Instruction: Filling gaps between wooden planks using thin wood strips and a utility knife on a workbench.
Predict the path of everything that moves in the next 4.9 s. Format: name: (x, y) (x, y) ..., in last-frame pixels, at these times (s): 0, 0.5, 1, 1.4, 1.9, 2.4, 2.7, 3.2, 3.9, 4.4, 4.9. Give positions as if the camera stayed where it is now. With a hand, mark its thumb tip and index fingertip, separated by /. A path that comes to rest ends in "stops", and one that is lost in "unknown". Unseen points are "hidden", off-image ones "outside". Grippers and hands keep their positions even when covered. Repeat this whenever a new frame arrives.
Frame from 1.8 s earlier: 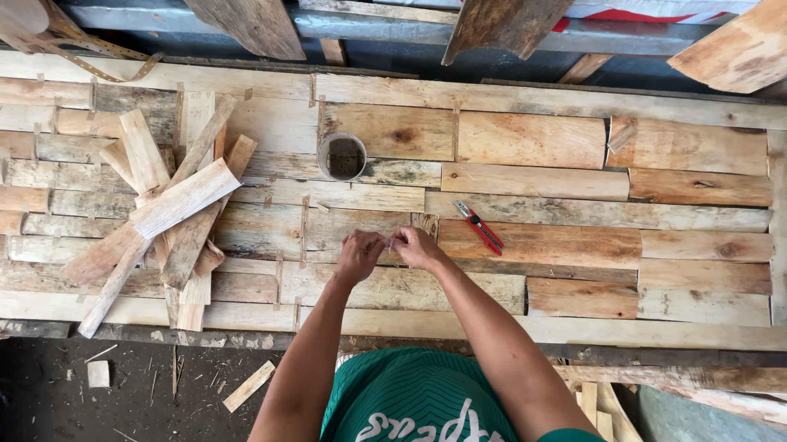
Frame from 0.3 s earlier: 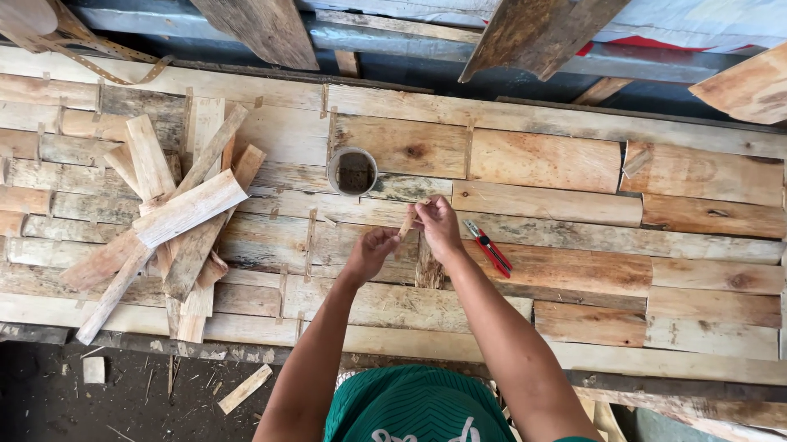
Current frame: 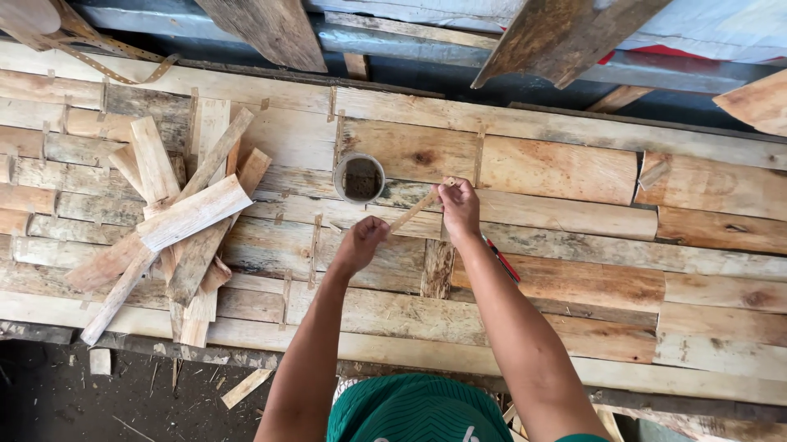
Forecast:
clear plastic cup: (359, 178) (359, 178) (357, 180) (391, 177) (521, 177) (563, 174) stops
thin tan strip of tape: (414, 210) (393, 169) (359, 173) (385, 171) (520, 169) (561, 164) (568, 162) (583, 177) (580, 179) (575, 177) (545, 195)
left hand: (386, 226)/(387, 234) (358, 189)/(354, 189) (348, 185)/(343, 186) (390, 186)/(384, 186) (525, 188)/(518, 186) (564, 181)/(558, 179) (569, 174)/(562, 174) (581, 183)/(578, 183) (554, 182)/(553, 176) (555, 183)/(549, 169) (523, 215)/(515, 204)
right hand: (441, 186)/(444, 180) (431, 144)/(432, 143) (377, 178)/(376, 176) (410, 181)/(412, 172) (540, 188)/(538, 180) (580, 186)/(577, 178) (597, 186)/(594, 186) (585, 181)/(587, 179) (560, 177)/(581, 182) (552, 180)/(576, 187) (550, 181)/(571, 189)

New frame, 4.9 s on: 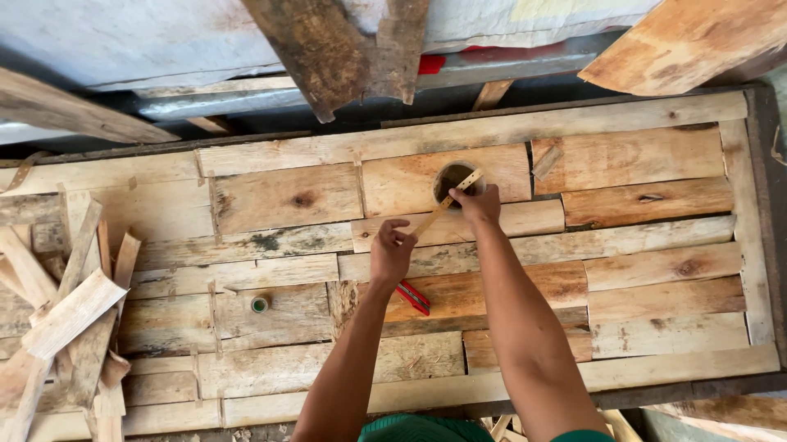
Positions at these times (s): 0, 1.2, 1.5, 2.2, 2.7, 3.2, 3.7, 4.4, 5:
thin tan strip of tape: (443, 206) (416, 247) (415, 251) (384, 265) (375, 281) (374, 275) (374, 267) stops
left hand: (413, 236)/(407, 226) (384, 288)/(383, 281) (381, 290)/(380, 283) (369, 316)/(366, 320) (353, 272)/(351, 255) (356, 250)/(365, 229) (360, 252)/(365, 231) stops
right hand: (451, 188)/(477, 189) (440, 207)/(451, 209) (443, 210)/(450, 208) (392, 222)/(399, 220) (369, 240)/(376, 237) (382, 224)/(381, 230) (372, 230)/(376, 227) (365, 221)/(372, 219) (364, 220)/(373, 216)

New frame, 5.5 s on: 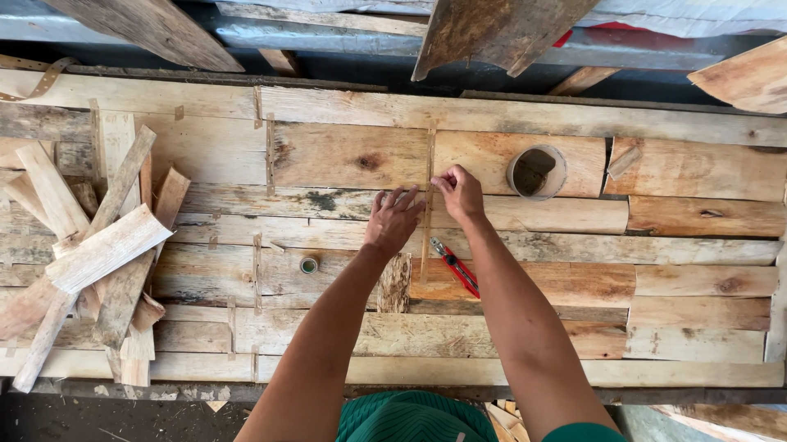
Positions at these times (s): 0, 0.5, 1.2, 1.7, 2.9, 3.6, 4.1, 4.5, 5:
right hand: (432, 179)/(440, 181) (429, 178)/(441, 180) (424, 184)/(446, 193) (427, 192)/(443, 194) (437, 204)/(443, 206) stops

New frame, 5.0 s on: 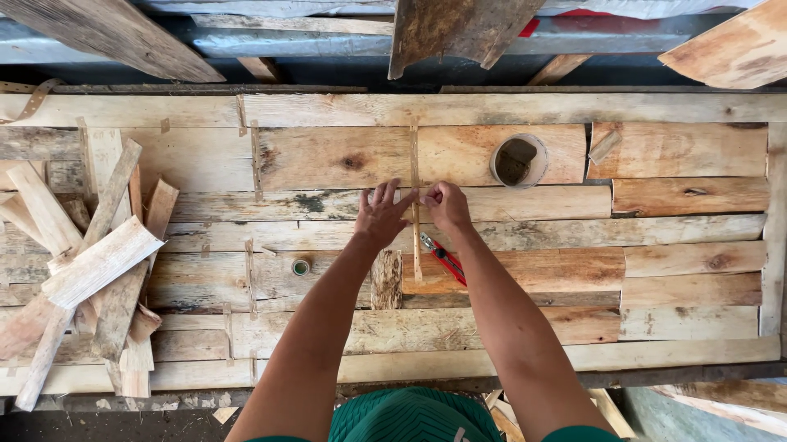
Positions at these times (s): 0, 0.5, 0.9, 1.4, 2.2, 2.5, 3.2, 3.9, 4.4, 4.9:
thin tan strip of tape: (417, 233) (416, 231) (416, 229) (418, 230) (419, 231) (418, 232) (415, 221) (416, 222) (423, 222) (428, 213)
left hand: (412, 226)/(418, 189) (409, 226)/(417, 190) (409, 225)/(413, 192) (411, 226)/(416, 195) (413, 227)/(416, 195) (410, 226)/(403, 200) (423, 232)/(410, 231) (417, 235)/(415, 245) (432, 236)/(425, 243) (444, 235)/(440, 239)
right hand: (420, 199)/(427, 199) (434, 184)/(433, 192) (417, 184)/(429, 196) (414, 177)/(441, 195) (418, 174)/(444, 195) (414, 198)/(435, 198) (412, 197)/(433, 199) (412, 200)/(431, 201) (411, 199)/(438, 196) (414, 197)/(440, 195)

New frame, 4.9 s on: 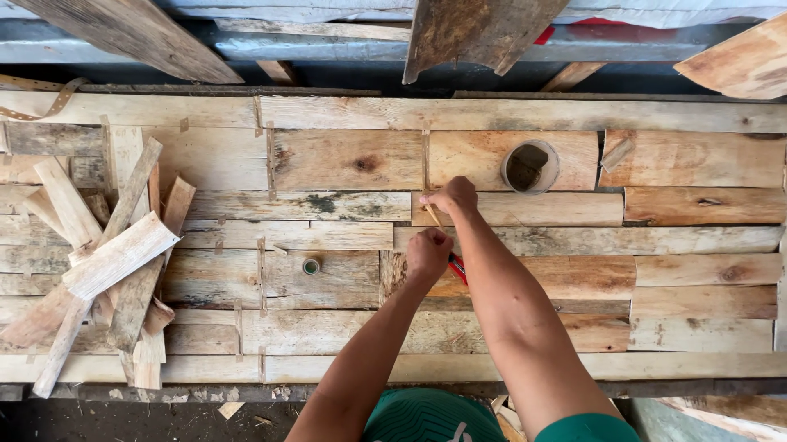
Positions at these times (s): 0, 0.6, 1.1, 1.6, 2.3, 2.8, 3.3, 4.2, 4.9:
thin tan strip of tape: (434, 217) (413, 240) (407, 241) (417, 263) (374, 248) (370, 229) (371, 225) stops
left hand: (450, 240)/(446, 243) (416, 263)/(415, 271) (387, 251)/(404, 264) (404, 275)/(409, 290) (393, 283)/(380, 278) (396, 260)/(372, 226) (398, 258)/(370, 221) (395, 256)/(366, 218) (394, 257)/(364, 218)
right hand: (421, 201)/(447, 200) (421, 201)/(436, 202) (415, 242)/(413, 251) (427, 241)/(423, 243) (418, 260)/(423, 231) (418, 261)/(425, 234) (417, 261)/(425, 225) (419, 259)/(424, 225) (419, 251)/(427, 213)

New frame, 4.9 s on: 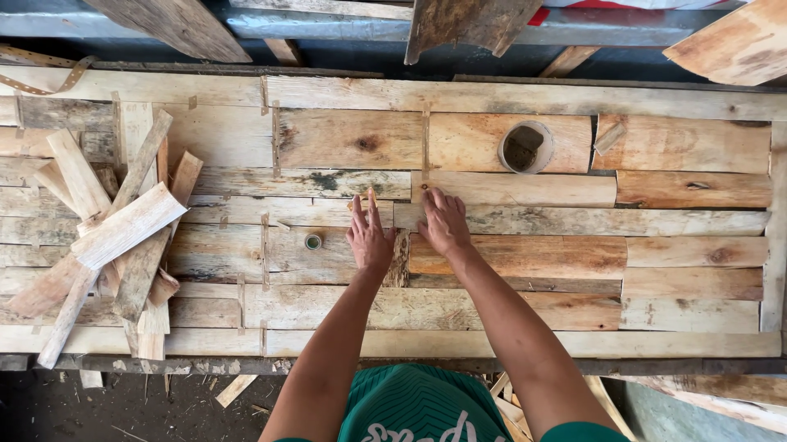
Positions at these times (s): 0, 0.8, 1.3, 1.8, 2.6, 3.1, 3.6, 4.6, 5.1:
thin tan strip of tape: (369, 195) (367, 196) (367, 197) (363, 199) (414, 177) (411, 180) (407, 172) stops
left hand: (394, 231)/(366, 190) (393, 230)/(365, 190) (392, 230)/(365, 191) (392, 227)/(363, 196) (415, 203)/(413, 191) (421, 219)/(416, 194) (424, 215)/(411, 185) (422, 219)/(414, 183) (421, 222)/(416, 183)
right hand: (419, 226)/(427, 189) (417, 224)/(423, 181) (416, 224)/(427, 191) (419, 221)/(427, 199) (419, 224)/(428, 202) (422, 220)/(426, 196) (424, 220)/(428, 203) (438, 185)/(431, 183) (424, 159)/(421, 166)

